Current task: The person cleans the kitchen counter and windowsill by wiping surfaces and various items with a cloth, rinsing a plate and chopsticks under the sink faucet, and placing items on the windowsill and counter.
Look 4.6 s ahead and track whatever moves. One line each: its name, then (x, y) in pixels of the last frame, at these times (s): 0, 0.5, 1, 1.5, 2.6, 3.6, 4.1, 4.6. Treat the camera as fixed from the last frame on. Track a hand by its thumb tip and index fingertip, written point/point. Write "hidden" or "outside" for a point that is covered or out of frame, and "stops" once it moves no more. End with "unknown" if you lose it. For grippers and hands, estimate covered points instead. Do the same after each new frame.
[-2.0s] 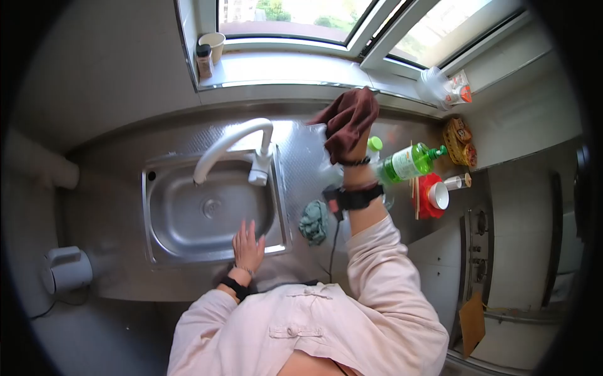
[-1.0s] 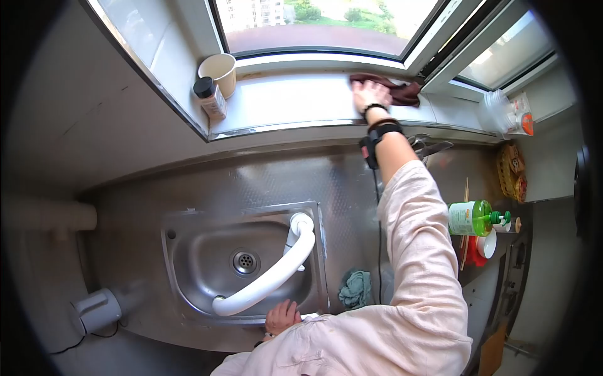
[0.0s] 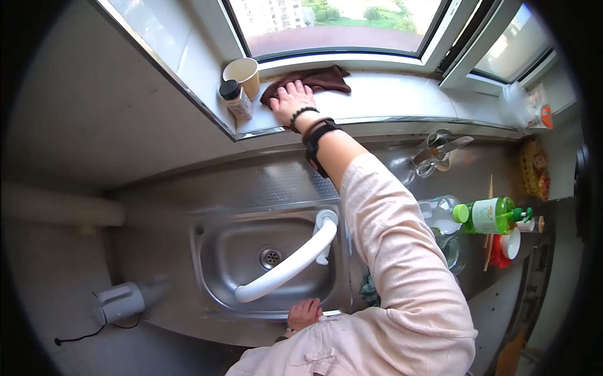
dark brown cloth: (309, 82) (306, 85) (244, 117) (299, 116) outside outside outside outside
spice jar with black lid: (236, 100) (236, 100) (238, 102) (276, 82) outside outside outside outside
left hand: (319, 309)/(317, 299) (318, 309)/(317, 299) (323, 312)/(319, 304) (319, 311)/(318, 308) outside outside outside outside
right hand: (273, 99)/(282, 89) (305, 85)/(306, 75) (229, 106)/(229, 85) (278, 78)/(287, 48) outside outside outside outside

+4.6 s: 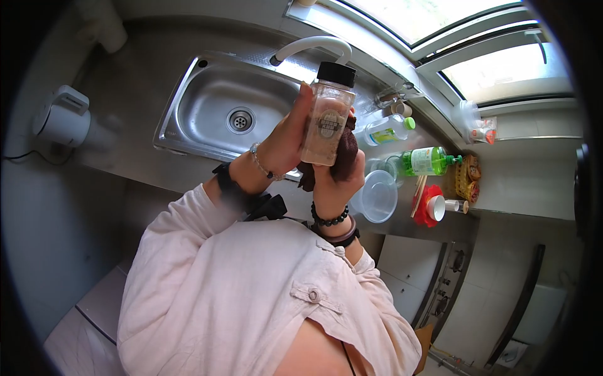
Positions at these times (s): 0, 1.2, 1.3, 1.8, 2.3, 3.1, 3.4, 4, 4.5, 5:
dark brown cloth: (344, 155) (360, 186) (363, 182) (398, 64) (316, 10) (327, 66) (367, 48) (345, 19) (304, 3) (375, 37)
spice jar with black lid: (328, 116) (123, 130) stops
tan paper cup: (304, 3) (304, 3) (304, 3) (304, 3) outside (314, 61) stops
left hand: (298, 81)/(350, 117) (135, 125)/(120, 134) (138, 127)/(120, 137) (185, 120)/(169, 111) (183, 118)/(167, 110) (185, 117)/(171, 110) stops
right hand: (313, 153)/(336, 141) (370, 176)/(376, 167) (373, 170)/(382, 159) (400, 43)/(401, 35) (310, 4)/outside (331, 67)/(325, 58) (370, 41)/(373, 38) (344, 29)/(346, 22) (302, 13)/(302, 7) (359, 35)/(371, 37)

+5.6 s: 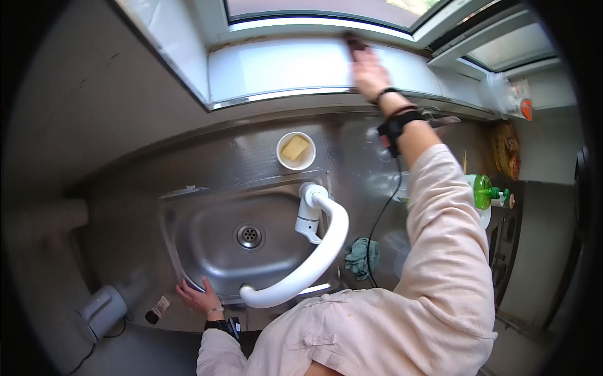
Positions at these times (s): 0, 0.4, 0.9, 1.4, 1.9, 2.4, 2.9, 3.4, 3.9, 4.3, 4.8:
dark brown cloth: (355, 44) (235, 55) (304, 58) (349, 66) (468, 239) (369, 308) (287, 321) (331, 296) (444, 288) (429, 273) (430, 246)
spice jar with black lid: (157, 310) (157, 310) (157, 310) (157, 310) (157, 310) (154, 316) (296, 361) (338, 349) (393, 252) (392, 243) (394, 243)
clear plastic bowl: (396, 256) (396, 256) (396, 256) (396, 256) (396, 256) (396, 256) (396, 256) (396, 256) (396, 256) (396, 256) (413, 256)
left hand: (202, 280)/(181, 281) (203, 280)/(181, 280) (201, 280)/(181, 280) (202, 279)/(182, 280) (196, 296)/(180, 302) (162, 314)/(156, 314) (312, 360)/(302, 360) (352, 351)/(350, 343) (401, 262)/(393, 250) (398, 250)/(389, 239) (421, 277)/(410, 262)
right hand: (352, 65)/(356, 52) (235, 81)/(234, 61) (315, 81)/(305, 64) (360, 90)/(349, 77) (493, 261)/(477, 257) (379, 354)/(352, 340) (313, 374)/(302, 367) (365, 346)/(354, 338) (465, 299)/(461, 293) (449, 282)/(446, 276) (437, 276)/(441, 268)

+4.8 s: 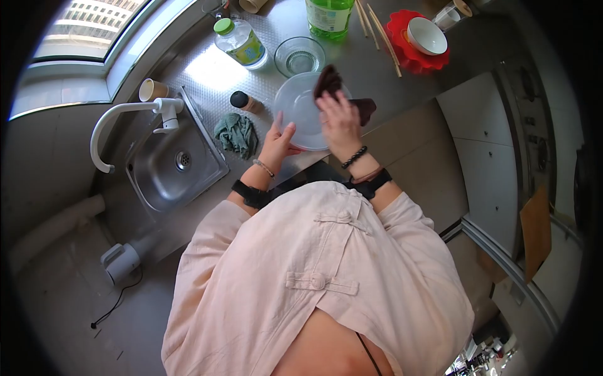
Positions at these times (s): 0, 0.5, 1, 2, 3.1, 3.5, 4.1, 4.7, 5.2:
dark brown cloth: (339, 94) (309, 132) (317, 104) (323, 99) stops
tan paper cup: (154, 91) (154, 91) (154, 91) (154, 91) (83, 70) (87, 74) stops
clear plastic bowl: (306, 111) (282, 96) (195, 130) (105, 73) stops
clear plastic bottle with green cap: (240, 43) (240, 43) (240, 43) (240, 43) (240, 43) (240, 43) (241, 44) (188, 94) (187, 164)
left hand: (293, 125)/(285, 115) (250, 125)/(239, 104) (165, 166)/(156, 146) (189, 213)/(177, 212) (190, 211)/(176, 211) (193, 211)/(177, 211) (193, 209)/(173, 209) (177, 199)/(166, 185) (154, 202)/(161, 178)
right hand: (322, 116)/(318, 101) (310, 162)/(304, 155) (290, 101)/(298, 78) (108, 61)/(115, 60) (73, 78)/(77, 54) (82, 74)/(76, 55) (222, 42)/(229, 22) (150, 79)/(156, 67) (165, 158)/(164, 138)

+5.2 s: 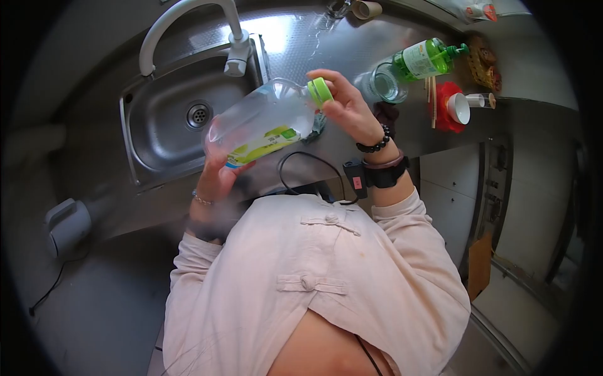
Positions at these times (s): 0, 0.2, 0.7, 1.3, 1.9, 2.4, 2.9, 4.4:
clear plastic bottle with green cap: (267, 122) (241, 122) (262, 103) (261, 125) (283, 102) (268, 59) (243, 35) hidden
teal green cloth: (317, 126) (300, 111) (289, 108) (307, 75) (295, 121) (294, 106) (319, 99) (319, 99)
left hand: (219, 153)/(222, 123) (212, 154)/(195, 123) (267, 137)/(215, 100) (243, 160)/(200, 114) (203, 129)/(243, 100) (215, 86)/(262, 68) (205, 71)/(264, 64) unknown
right hand: (314, 106)/(307, 80) (311, 120)/(312, 97) (263, 147)/(269, 120) (335, 72)/(327, 57) (315, 100)/(294, 84) (294, 114)/(306, 94) (304, 80)/(310, 21) unknown

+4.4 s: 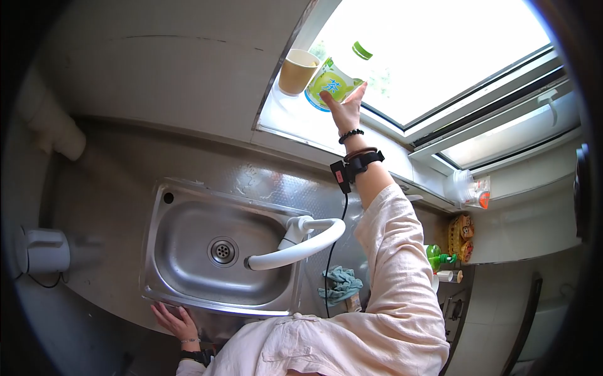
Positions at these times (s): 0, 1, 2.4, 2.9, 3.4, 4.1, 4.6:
tan paper cup: (298, 71) hidden (281, 82) (362, 114) (330, 75) (330, 84) hidden
clear plastic bottle with green cap: (337, 79) hidden (410, 112) (410, 112) (410, 112) (410, 112) hidden
teal green cloth: (339, 285) (338, 290) (345, 273) stops
right hand: (319, 94)/(365, 82) (329, 276)/(338, 260) unknown

